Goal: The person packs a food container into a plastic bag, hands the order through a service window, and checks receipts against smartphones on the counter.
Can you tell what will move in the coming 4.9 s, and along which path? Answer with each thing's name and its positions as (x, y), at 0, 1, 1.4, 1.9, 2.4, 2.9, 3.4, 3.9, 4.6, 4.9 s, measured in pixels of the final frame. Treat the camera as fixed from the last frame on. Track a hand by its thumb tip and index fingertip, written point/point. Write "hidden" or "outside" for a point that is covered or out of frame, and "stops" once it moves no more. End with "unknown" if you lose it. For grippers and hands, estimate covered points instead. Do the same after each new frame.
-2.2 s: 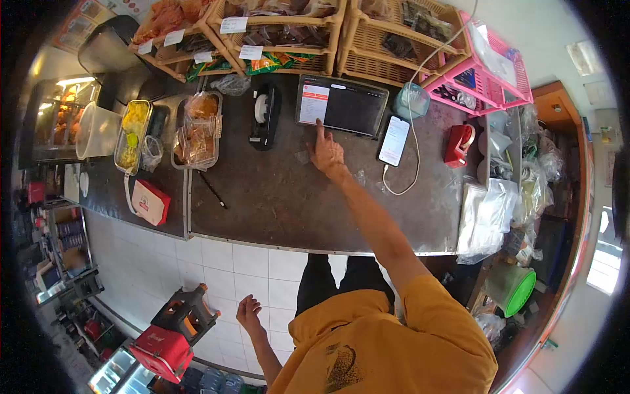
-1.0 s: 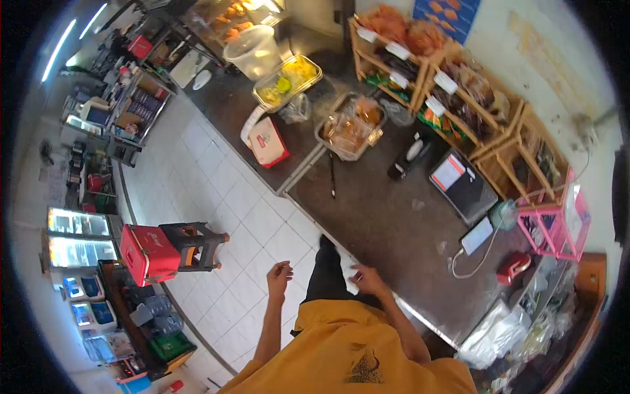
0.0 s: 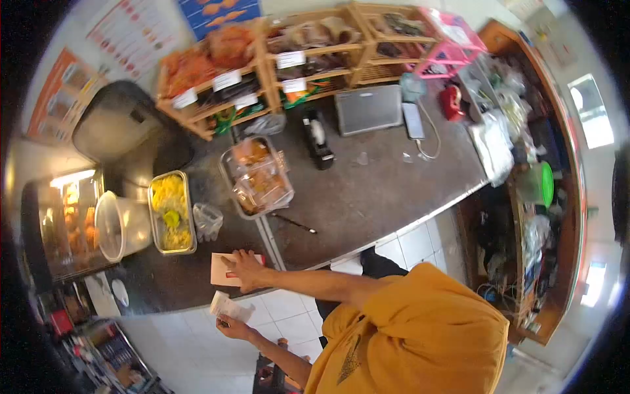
cream and red takeaway food box: (234, 269) (439, 178) (438, 178) (429, 182) (391, 181) (387, 182) (393, 180) (415, 187) (421, 182) (424, 184)
long white paper receipt: (229, 307) (407, 183) (413, 175) (386, 193) (390, 209) (385, 201) stops
left hand: (220, 313)/(221, 314) (418, 201)/(410, 187) (420, 184)/(415, 173) (394, 204)/(385, 194) (394, 221)/(387, 212) (411, 218)/(403, 198) (409, 221)/(402, 201) (400, 229)/(392, 215) (401, 230)/(394, 220) (400, 233)/(395, 222)
right hand: (248, 288)/(227, 257) (454, 194)/(451, 166) (452, 191)/(450, 166) (437, 195)/(429, 166) (405, 196)/(396, 165) (401, 193)/(390, 169) (400, 166)/(392, 160) (436, 165)/(425, 162) (432, 159)/(426, 154) (438, 166)/(436, 145)

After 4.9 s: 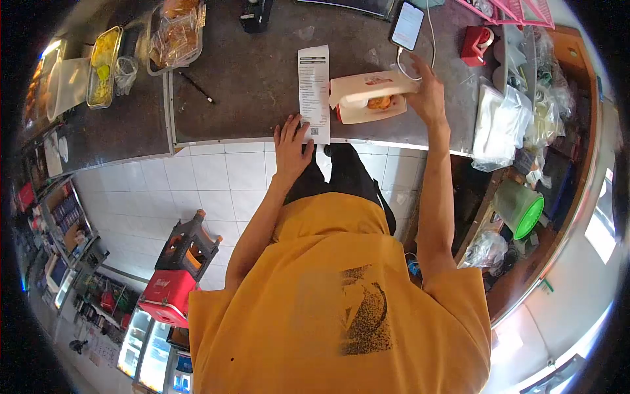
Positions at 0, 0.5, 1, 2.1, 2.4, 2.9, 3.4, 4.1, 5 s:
orange sauce sachet: hidden hidden hidden outside (288, 138) (368, 93) (368, 93) hidden hidden
left hand: (311, 142)/(307, 124) (173, 2)/outside unknown
right hand: (404, 85)/(414, 57) (377, 172)/(388, 153) (388, 186)/(398, 174) (394, 108)/(397, 79) (393, 81)/(387, 68) (400, 72)/(394, 60) (406, 79)/(410, 59) (405, 93)/(405, 76) (415, 101)/(408, 92)

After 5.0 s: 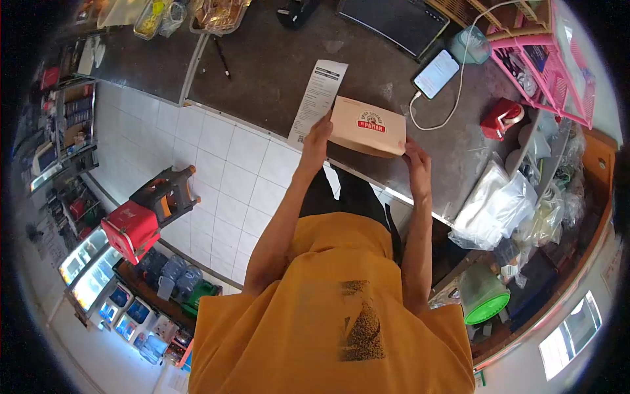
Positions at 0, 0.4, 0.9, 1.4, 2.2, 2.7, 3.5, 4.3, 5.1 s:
cream and red takeaway food box: (367, 128) (368, 129) (368, 129) (368, 129) (368, 129) (365, 126) (369, 128) (370, 125) (382, 118)
black pen: (222, 58) (222, 58) (215, 62) (301, 127) (289, 106) (257, 72) stops
left hand: (327, 125)/(330, 113) (279, 130)/(279, 121) (231, 133)/(233, 125) (281, 140)/(293, 128) (282, 147)/(294, 129) (322, 132)/(322, 110) (346, 145)/(358, 130) (355, 144)/(366, 131) (362, 140)/(375, 118)
right hand: (406, 148)/(405, 137) (329, 120)/(335, 109) (229, 76)/(234, 67) (300, 145)/(302, 141) (286, 124)/(290, 118) (398, 142)/(412, 137) (390, 173)/(393, 157) (505, 137)/(495, 136) (379, 138)/(385, 129)

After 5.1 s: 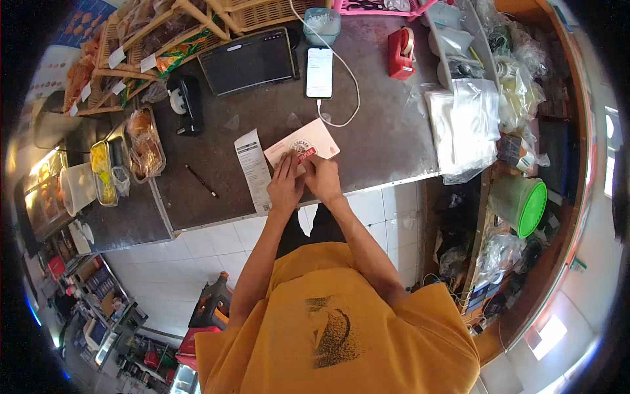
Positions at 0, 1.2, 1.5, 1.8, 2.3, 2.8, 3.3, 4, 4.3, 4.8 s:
clear plastic carrier bag: hidden (486, 120) (477, 105) (493, 116) (571, 136) (516, 149) (489, 166) (507, 137) (583, 161) (558, 167)
left hand: (302, 176)/(295, 154) (356, 182)/(355, 168) (471, 121)/(469, 103) (493, 102)/(490, 88) (591, 125)/(589, 114) (502, 144)/(496, 142) (490, 135)/(494, 136) (479, 123)/(483, 118) (521, 134)/(518, 119) (541, 145)/(538, 146)
right hand: (307, 166)/(307, 156) (497, 122)/(507, 126) (496, 113)/(500, 108) (516, 124)/(516, 120) (573, 148)/(569, 140) (543, 142)/(540, 132) (511, 176)/(510, 167) (538, 163)/(539, 159) (582, 180)/(581, 176) (584, 182)/(580, 163)

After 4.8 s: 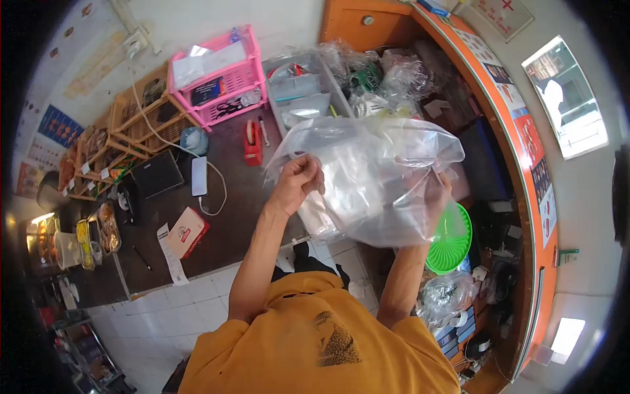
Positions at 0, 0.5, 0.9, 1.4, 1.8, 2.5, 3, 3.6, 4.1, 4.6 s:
cream and red takeaway food box: (187, 232) (187, 232) (187, 232) (187, 232) (187, 232) (187, 232) (181, 235) (278, 233) (235, 254) (251, 232)
clear plastic carrier bag: (369, 177) (262, 204) (259, 209) (251, 224) (256, 230) (222, 227) (209, 309) (188, 248) (248, 236) (237, 238)
left hand: (316, 169)/(322, 171) (275, 201)/(279, 202) (235, 221)/(232, 229) (229, 220)/(230, 212) (237, 224)/(243, 215) (219, 254)/(214, 245) (191, 331)/(191, 334) (199, 243)/(202, 241) (205, 257)/(205, 253) (223, 261)/(215, 257)
right hand: (438, 168)/(421, 150) (276, 215)/(280, 212) (299, 198)/(300, 195) (253, 226)/(252, 218) (266, 224)/(263, 224) (247, 230)/(234, 214) (188, 245)/(162, 226) (275, 255)/(254, 211) (242, 261)/(217, 243) (246, 247)/(228, 229)

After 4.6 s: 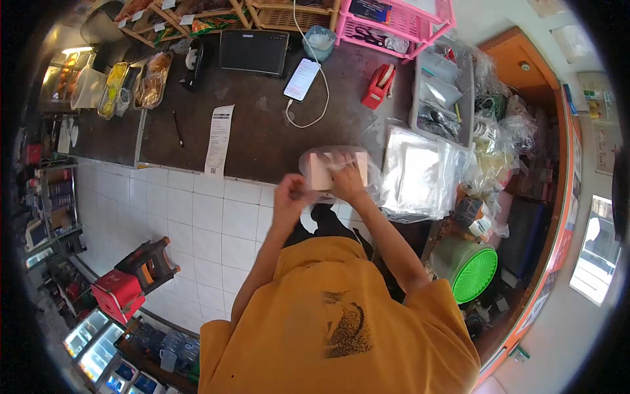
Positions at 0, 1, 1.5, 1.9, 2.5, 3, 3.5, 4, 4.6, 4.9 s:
cream and red takeaway food box: (338, 170) (342, 165) (342, 165) (342, 165) (342, 165) (342, 165) (342, 165) (357, 169) (349, 166) (352, 166)
clear plastic carrier bag: (337, 173) (367, 172) (368, 165) (366, 162) (365, 167) (360, 166) (358, 168) (347, 175) (352, 163) (352, 159)
thin clear disposable plastic glove: hidden hidden (433, 91) (432, 86) (462, 97) (514, 94) hidden hidden hidden hidden
left hand: (311, 190)/(303, 181) (314, 173)/(307, 148) (312, 160)/(302, 148) (311, 162)/(304, 152) (311, 161)/(304, 150) (318, 166)/(303, 143) (330, 178)/(319, 152) (301, 176)/(298, 156) (351, 171)/(355, 147) (364, 185)/(369, 160)
right hand: (327, 183)/(321, 154) (334, 168)/(335, 149) (436, 96)/(440, 91) (439, 94)/(442, 92) (472, 101)/(478, 96) (512, 107)/(512, 104) (295, 180)/(292, 176) (393, 199)/(389, 195) (353, 179)/(370, 160) (363, 177)/(368, 170)

